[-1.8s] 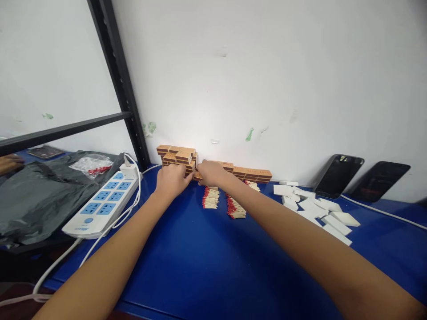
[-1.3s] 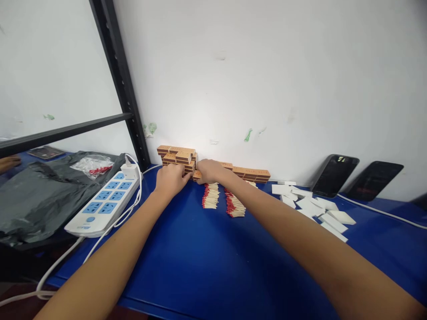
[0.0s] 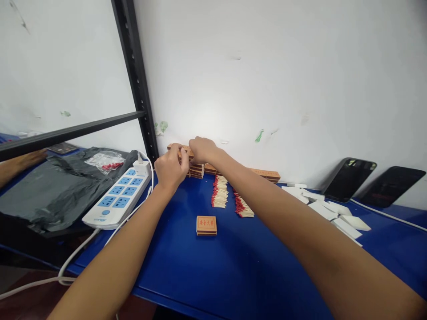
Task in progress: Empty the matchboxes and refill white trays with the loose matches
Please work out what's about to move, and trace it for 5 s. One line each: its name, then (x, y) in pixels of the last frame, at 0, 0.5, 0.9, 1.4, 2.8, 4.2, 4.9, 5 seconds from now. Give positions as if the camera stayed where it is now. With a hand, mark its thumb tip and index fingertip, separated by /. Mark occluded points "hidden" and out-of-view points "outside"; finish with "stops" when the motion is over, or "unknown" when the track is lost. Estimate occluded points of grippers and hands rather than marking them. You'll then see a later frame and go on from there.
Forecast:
small stack of orange matchboxes: (195, 158) (196, 160) (196, 160) (196, 160) (235, 232) stops
small stack of orange matchboxes: (196, 172) (196, 172) (196, 172) (196, 172) (193, 171) (278, 250) stops
left hand: (182, 151)/(181, 150) (186, 153)/(186, 153) (185, 153)/(184, 155) (185, 153)/(184, 155) (184, 157)/(183, 158) (188, 157)/(186, 160) (191, 160)/(191, 161) (192, 161)/(191, 162)
right hand: (191, 165)/(192, 152) (194, 162)/(192, 157) (201, 168)/(197, 158) (200, 173)/(198, 163) (196, 179)/(196, 172) (246, 197)/(246, 185) (210, 175)/(206, 167) (211, 175)/(207, 170)

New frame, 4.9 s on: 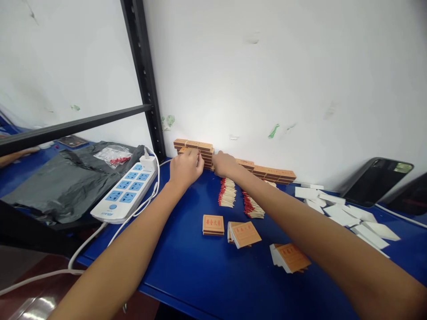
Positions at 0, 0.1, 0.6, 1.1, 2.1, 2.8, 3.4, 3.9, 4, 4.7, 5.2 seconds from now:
orange matchbox sleeve: (217, 166) (216, 166) (214, 167) (213, 169) (233, 165) (293, 221) (298, 222) stops
orange matchbox sleeve: (217, 171) (217, 172) (214, 173) (213, 174) (232, 171) (294, 228) (297, 230) stops
left hand: (198, 156)/(198, 156) (199, 157)/(198, 157) (199, 156)/(198, 159) (201, 158)/(200, 159) (202, 158)/(203, 160) (221, 170)/(221, 162) (224, 163)/(226, 162) (224, 165)/(226, 164) (224, 165)/(226, 164) (226, 166)/(226, 168) (226, 164)/(227, 164)
right hand: (217, 171)/(213, 163) (219, 172)/(215, 166) (218, 175)/(216, 167) (217, 179)/(215, 171) (228, 178)/(236, 174) (306, 237)/(295, 223) (246, 174)/(245, 178) (299, 176)/(301, 175) (295, 179)/(299, 176) (283, 179)/(292, 176) (272, 166)/(267, 168)

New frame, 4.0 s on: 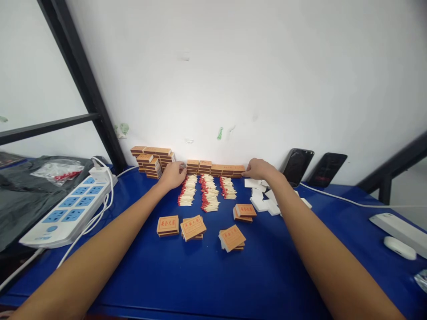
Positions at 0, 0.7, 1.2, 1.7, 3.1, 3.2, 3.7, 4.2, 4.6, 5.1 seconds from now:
small stack of orange matchboxes: (145, 160) (145, 160) (145, 160) (145, 160) (145, 160) (145, 160) (146, 158) (146, 158) (147, 158) (142, 173)
left hand: (185, 170)/(187, 168) (186, 170)/(187, 172) (186, 169)/(188, 168) (186, 169)/(187, 169) (177, 156)/(175, 148) (176, 155)/(171, 143) (172, 164)/(170, 149) (170, 160)/(169, 147) (171, 159)/(170, 147) (170, 172)/(172, 156)
right hand: (244, 174)/(248, 172) (236, 176)/(243, 172) (224, 165)/(221, 167) (213, 171)/(209, 174) (250, 166)/(253, 168) (250, 165)/(253, 167) (251, 162)/(253, 164) (252, 160)/(254, 162) (253, 158)/(256, 160) (254, 155)/(256, 157)

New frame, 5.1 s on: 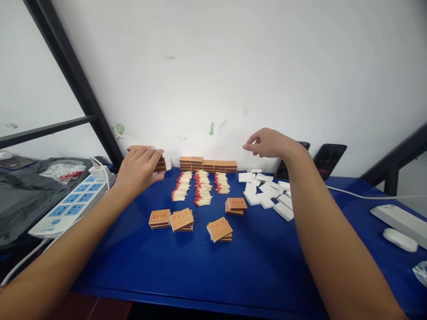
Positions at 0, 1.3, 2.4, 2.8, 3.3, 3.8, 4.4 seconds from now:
small stack of orange matchboxes: (135, 171) (141, 191) stops
orange matchbox sleeve: (236, 204) (234, 204) (215, 182) (259, 167) (248, 164) (213, 158) (208, 160)
white matchbox tray: hidden hidden (202, 184) (204, 182) (202, 180) (195, 176) (194, 176)
bunch of red-tipped matches: hidden hidden (202, 182) (204, 179) (202, 178) (195, 173) (194, 173)
left hand: (162, 168)/(164, 153) (207, 179)/(206, 179) (211, 190)/(210, 177) (210, 186)/(206, 176) (204, 183)/(202, 174) (195, 180)/(193, 171) (195, 179)/(192, 170)
right hand: (244, 149)/(247, 151) (238, 210)/(236, 202) (218, 181)/(224, 187) (262, 167)/(266, 173) (251, 162)/(254, 166) (216, 156)/(218, 157) (212, 158)/(214, 160)

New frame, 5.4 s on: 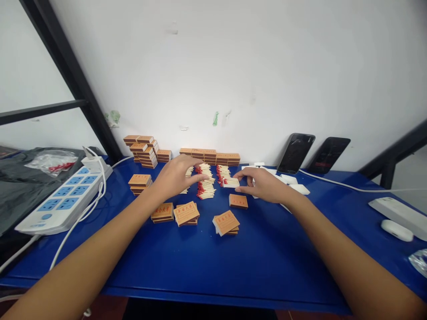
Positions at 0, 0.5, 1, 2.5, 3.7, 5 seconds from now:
orange matchbox sleeve: (238, 201) (238, 201) (238, 201) (238, 201) (238, 201) (214, 180)
white matchbox tray: (231, 183) (229, 190) (227, 185) (240, 172) (249, 169) (249, 169)
bunch of red-tipped matches: (230, 180) (228, 187) hidden (227, 189) stops
left hand: (207, 177)/(204, 165) (206, 174)/(201, 168) (206, 173)/(201, 170) (205, 173)/(199, 171) (202, 173)/(198, 172) (215, 189)/(216, 174)
right hand: (235, 188)/(233, 181) (235, 196)/(233, 190) (232, 182)/(233, 184) (243, 178)/(245, 172) (237, 195)/(238, 188) (220, 189)/(219, 177)

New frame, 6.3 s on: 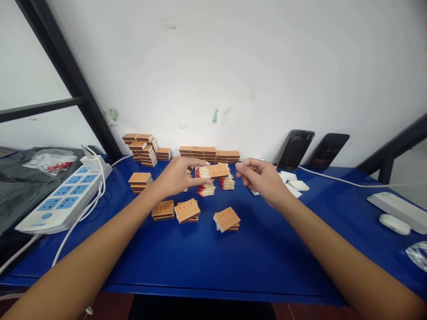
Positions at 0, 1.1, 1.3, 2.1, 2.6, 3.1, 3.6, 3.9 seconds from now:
orange matchbox sleeve: (219, 171) (221, 151) stops
white matchbox tray: (204, 173) (199, 172) (199, 171) (219, 183) (232, 197) (230, 190) stops
bunch of red-tipped matches: (203, 171) (199, 169) (199, 169) (219, 180) (231, 195) (230, 188) hidden hidden
left hand: (211, 182)/(210, 168) (202, 178)/(199, 167) (202, 178)/(200, 166) (213, 191)/(214, 167) (209, 181)/(205, 173) (208, 175)/(203, 175) stops
right hand: (232, 164)/(237, 174) (228, 149)/(231, 157) (228, 151)/(228, 157) (220, 189)/(217, 179) (235, 202)/(231, 196) (231, 194)/(238, 197) (235, 183)/(235, 180) (234, 190)/(232, 183)

